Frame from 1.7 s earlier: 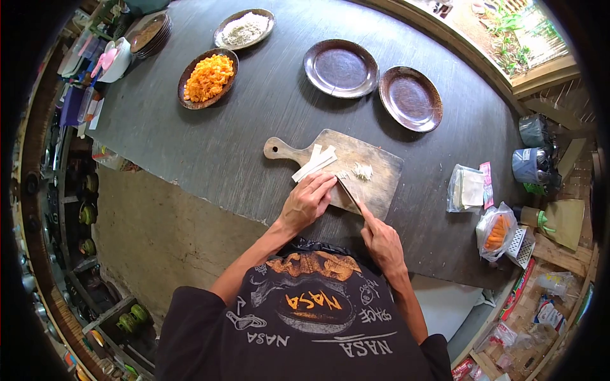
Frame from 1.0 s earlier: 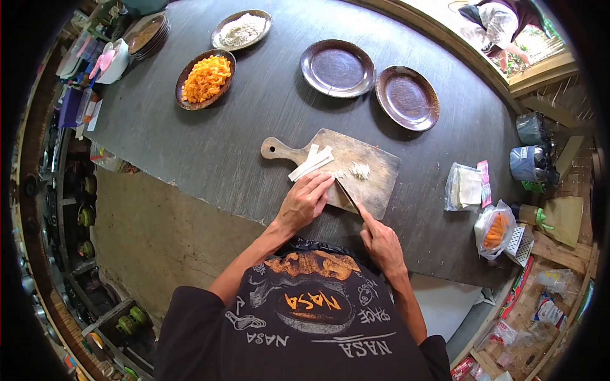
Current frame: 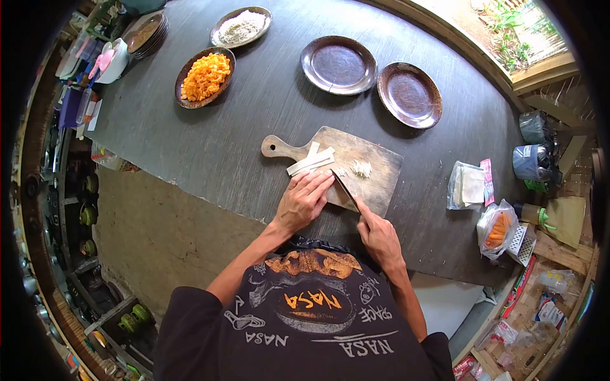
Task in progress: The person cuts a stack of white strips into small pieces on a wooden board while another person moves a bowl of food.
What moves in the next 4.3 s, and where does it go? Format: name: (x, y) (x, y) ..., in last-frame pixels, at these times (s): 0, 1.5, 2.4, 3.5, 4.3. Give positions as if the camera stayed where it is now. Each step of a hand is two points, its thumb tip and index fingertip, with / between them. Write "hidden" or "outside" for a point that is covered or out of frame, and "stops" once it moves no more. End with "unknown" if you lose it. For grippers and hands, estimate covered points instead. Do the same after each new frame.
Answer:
kitchen knife: (347, 190) (345, 190) (348, 193) (344, 191) (360, 190)

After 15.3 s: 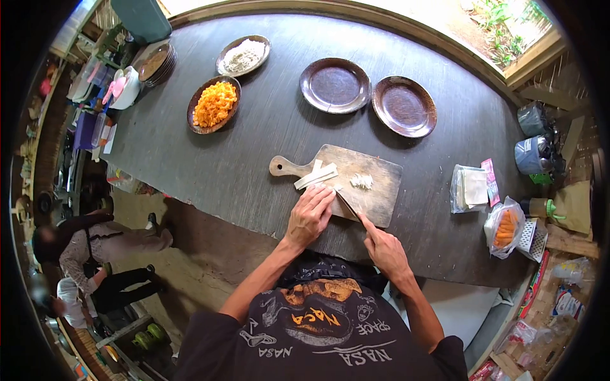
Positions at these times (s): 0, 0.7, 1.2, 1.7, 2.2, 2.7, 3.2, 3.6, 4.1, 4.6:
kitchen knife: (349, 207) (350, 207) (347, 204) (347, 205) (349, 206) (348, 205) (351, 209) (350, 209) (346, 208) (367, 203)
stack of white strips: (330, 188) (330, 188) (325, 186) (325, 186) (324, 185) (321, 186) (319, 186) (313, 189) (317, 187) hidden
left hand: (329, 203)/(333, 192) (328, 203)/(332, 191) (328, 204)/(331, 192) (328, 204)/(331, 191) (328, 204)/(331, 191) (328, 204)/(332, 191) (329, 204)/(332, 192) (333, 208)/(336, 196) (326, 205)/(329, 192) (323, 181)/(321, 171)
right hand: (367, 236)/(362, 209) (370, 234)/(362, 208) (365, 232)/(358, 205) (365, 231)/(358, 206) (370, 234)/(362, 208) (368, 233)/(360, 207) (372, 239)/(365, 212) (368, 238)/(362, 210) (364, 236)/(361, 207) (374, 232)/(375, 206)

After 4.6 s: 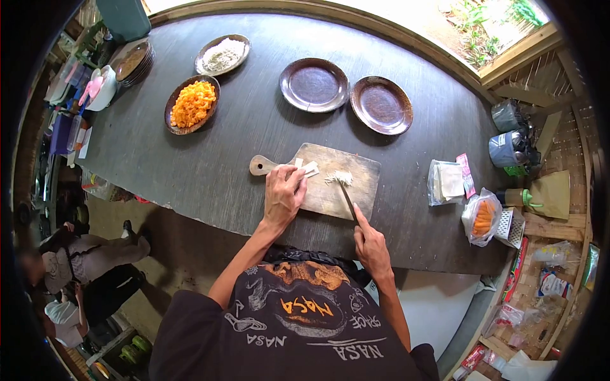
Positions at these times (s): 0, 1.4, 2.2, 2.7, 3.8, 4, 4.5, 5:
kitchen knife: (348, 199) (341, 199) (334, 197) (337, 200) (337, 199) stops
stack of white strips: (309, 172) (319, 180) (316, 177) (319, 180) (320, 181) (318, 180) stops
left hand: (304, 179)/(302, 169) (323, 189)/(325, 180) stops

